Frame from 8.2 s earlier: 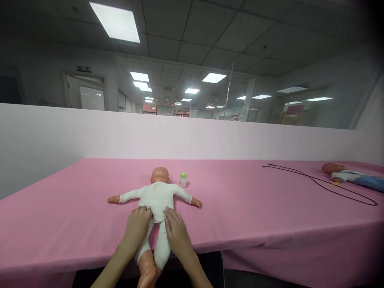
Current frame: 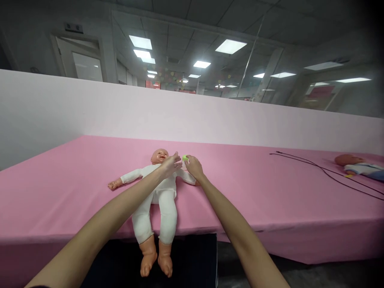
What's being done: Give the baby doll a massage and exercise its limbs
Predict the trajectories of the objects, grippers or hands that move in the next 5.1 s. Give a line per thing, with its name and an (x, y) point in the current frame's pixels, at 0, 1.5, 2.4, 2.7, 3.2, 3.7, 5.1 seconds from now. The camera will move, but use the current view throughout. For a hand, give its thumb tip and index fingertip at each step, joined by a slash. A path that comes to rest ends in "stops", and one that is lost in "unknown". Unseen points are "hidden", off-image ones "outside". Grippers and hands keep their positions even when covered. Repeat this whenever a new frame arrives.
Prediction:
right hand: (186, 160)/(184, 158) (156, 166)/(158, 152) unknown

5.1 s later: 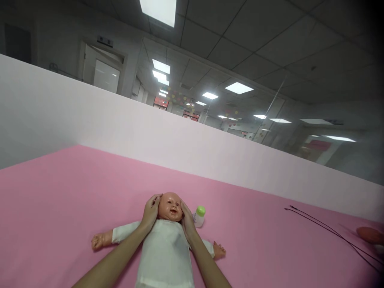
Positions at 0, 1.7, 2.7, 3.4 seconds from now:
left hand: (162, 195)/(164, 195) (161, 201)/(163, 196) (145, 229)/(155, 222) (143, 235)/(154, 229)
right hand: (181, 200)/(176, 198) (181, 205)/(178, 198) (188, 230)/(181, 229) (188, 233)/(182, 236)

